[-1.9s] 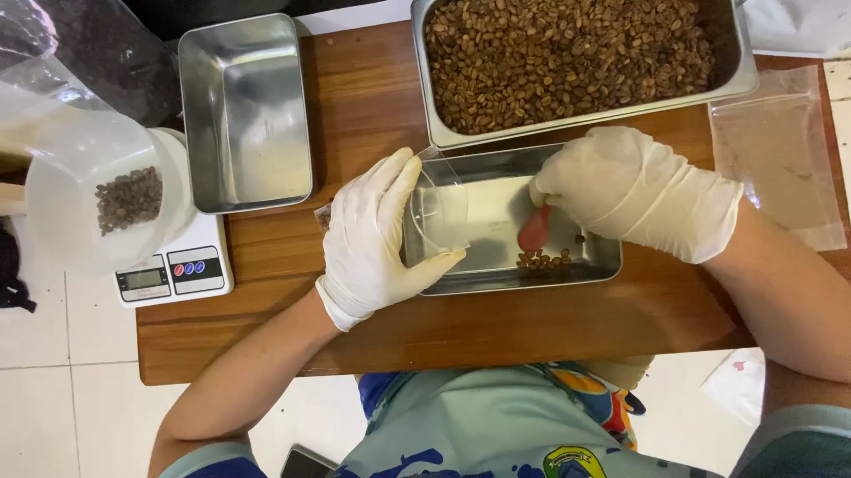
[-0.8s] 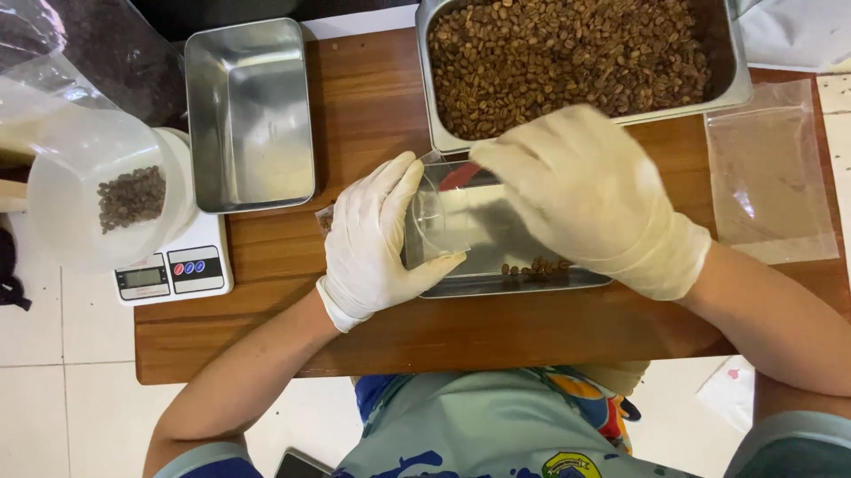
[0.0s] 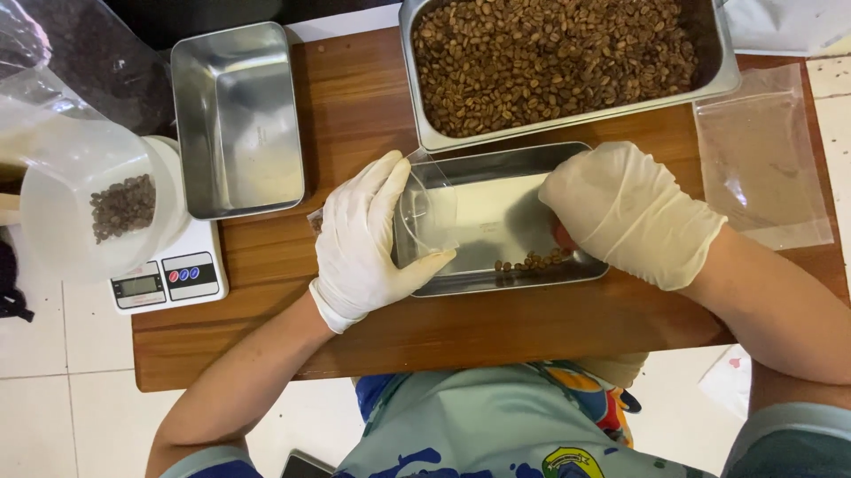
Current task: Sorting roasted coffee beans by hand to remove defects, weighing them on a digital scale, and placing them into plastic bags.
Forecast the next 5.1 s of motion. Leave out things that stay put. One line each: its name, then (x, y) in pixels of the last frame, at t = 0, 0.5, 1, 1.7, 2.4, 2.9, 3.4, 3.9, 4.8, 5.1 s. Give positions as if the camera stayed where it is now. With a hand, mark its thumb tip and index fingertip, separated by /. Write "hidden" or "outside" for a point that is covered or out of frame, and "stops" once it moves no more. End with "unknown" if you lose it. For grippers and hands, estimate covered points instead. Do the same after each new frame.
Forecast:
small red spoon: (564, 235) (559, 239) (470, 173) (535, 229) (527, 235) (456, 174) (500, 173) (539, 220) (512, 206) (466, 172)
right hand: (579, 236)/(581, 224) (590, 201)/(587, 225) (506, 154)/(492, 149) (557, 211)/(549, 259) (550, 194)/(560, 229) (503, 161)/(500, 149) (546, 151)/(558, 172) (557, 225)/(544, 235) (552, 173)/(557, 187) (510, 154)/(506, 159)

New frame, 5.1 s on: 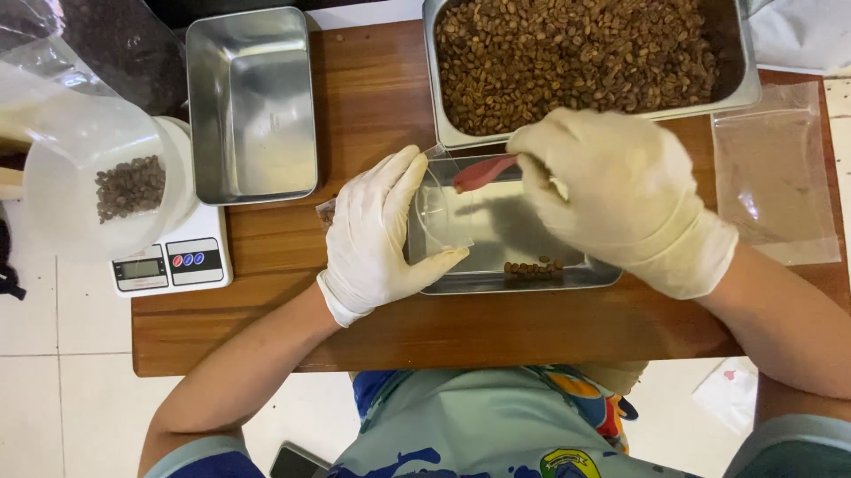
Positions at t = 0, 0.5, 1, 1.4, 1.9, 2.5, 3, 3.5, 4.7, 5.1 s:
small red spoon: (484, 171) (559, 217) (548, 236) (543, 246) (524, 185) (528, 171) (557, 229) (569, 249) (530, 165) (565, 238)
right hand: (530, 156)/(525, 160) (585, 198)/(586, 196) (557, 249)/(558, 256) (574, 228)/(554, 269) (573, 151)/(557, 156) (585, 163)/(587, 177) (589, 221)/(565, 235) (566, 264)/(572, 278) (584, 150)/(555, 152) (574, 256)/(563, 265)

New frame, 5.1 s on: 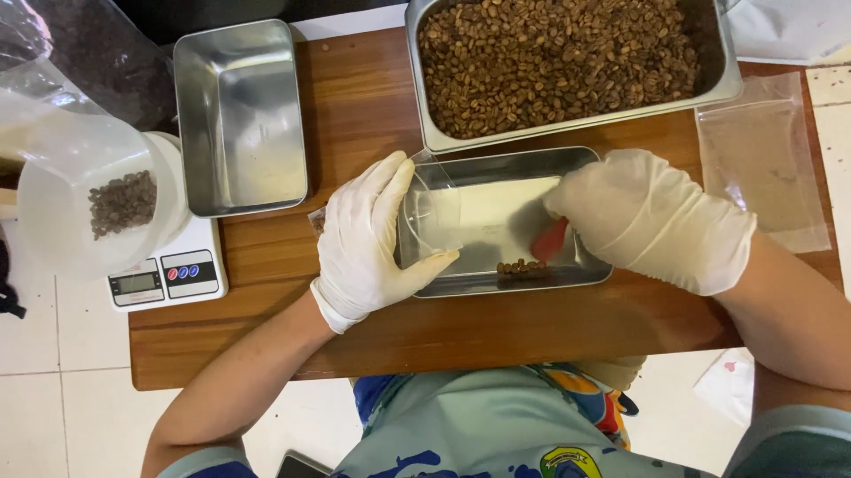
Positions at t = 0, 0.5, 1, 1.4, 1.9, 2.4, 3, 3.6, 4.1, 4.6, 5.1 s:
small red spoon: (551, 238) (538, 251) (507, 176) (501, 161) (527, 237) (521, 236) (502, 242) (500, 238) (444, 201) (509, 230) (498, 257)
right hand: (560, 256)/(550, 265) (565, 223)/(569, 268) (573, 147)/(544, 160) (546, 151)/(525, 145) (543, 255)/(524, 262) (555, 197)/(552, 225) (505, 256)/(506, 242) (534, 199)/(521, 223) (495, 191)/(477, 179) (506, 236)/(542, 225) (515, 249)/(525, 239)

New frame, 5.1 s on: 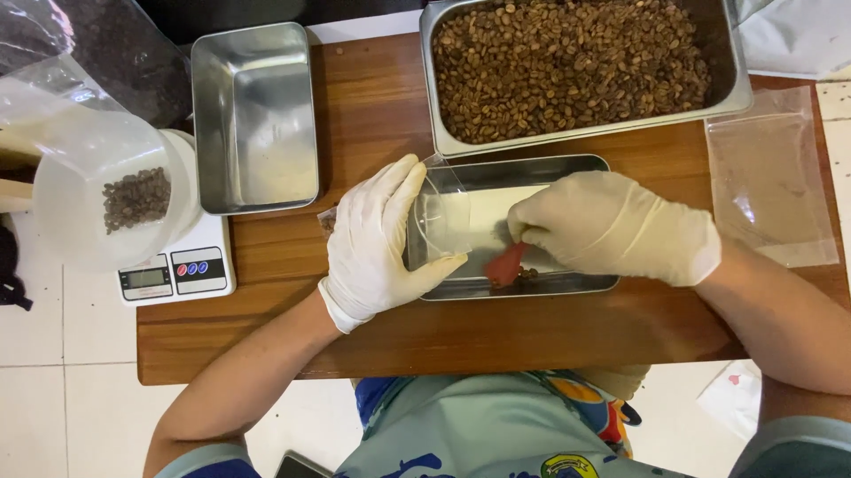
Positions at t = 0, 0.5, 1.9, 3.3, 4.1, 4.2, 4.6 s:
small red spoon: (507, 262) (505, 183) (481, 268) (522, 245) (505, 234) (504, 200) (497, 174)
right hand: (524, 254)/(534, 245) (553, 159)/(536, 161) (519, 256)/(525, 259) (518, 268)/(524, 247) (540, 199)/(543, 225) (553, 178)/(552, 201) (552, 170)/(557, 182)

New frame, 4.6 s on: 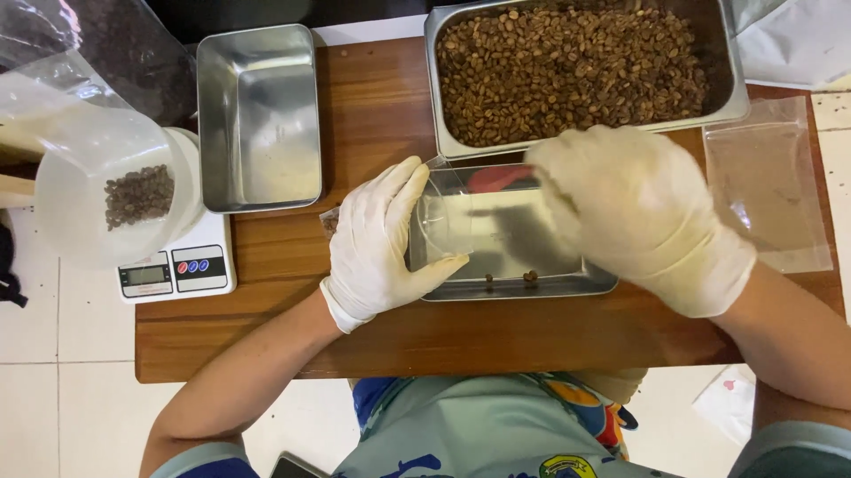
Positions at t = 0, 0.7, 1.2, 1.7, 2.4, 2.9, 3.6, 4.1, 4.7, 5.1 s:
small red spoon: (500, 177) (498, 269) (514, 258) (517, 243) (558, 236) (535, 263) (476, 185) (546, 238) (511, 265) (524, 238)
right hand: (554, 173)/(559, 185) (528, 259)/(541, 259) (526, 253)/(550, 252) (564, 212)/(551, 237) (557, 244)/(572, 236) (553, 246)/(533, 285) (515, 175)/(525, 186) (572, 231)/(560, 255) (531, 227)/(547, 247) (553, 198)/(569, 223)

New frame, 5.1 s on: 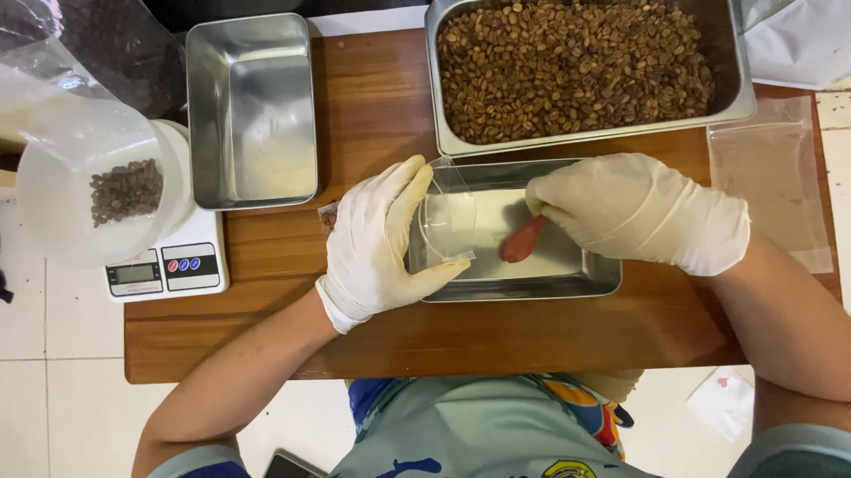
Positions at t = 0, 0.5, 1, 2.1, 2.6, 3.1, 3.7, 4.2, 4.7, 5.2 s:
small red spoon: (524, 239) (483, 183) (521, 176) (524, 222) (559, 257) stops
clear zip bag: (436, 219) (436, 219) (334, 256) (388, 208) (453, 226) (535, 115) (522, 135) (535, 155) (515, 215) (498, 227)
small portion of coffee beans: hidden hidden (359, 241) (364, 204) (384, 220) (498, 183) (482, 195) (486, 208) (499, 246) (487, 258)
left hand: (467, 255)/(427, 172) (468, 257)/(427, 173) (387, 285)/(315, 207) (386, 227)/(376, 168) (479, 298)/(431, 130) (516, 209)/(499, 139) (502, 226)/(477, 162) (500, 236)/(489, 183) (476, 198)/(474, 182) (465, 186)/(467, 181)
right hand: (555, 199)/(571, 225) (533, 169)/(506, 163) (587, 173)/(558, 156) (574, 223)/(560, 201) (487, 327)/(501, 218) (544, 166)/(533, 154) (507, 212)/(506, 188) (539, 220)/(538, 133) (527, 209)/(525, 168) (553, 187)/(550, 177)

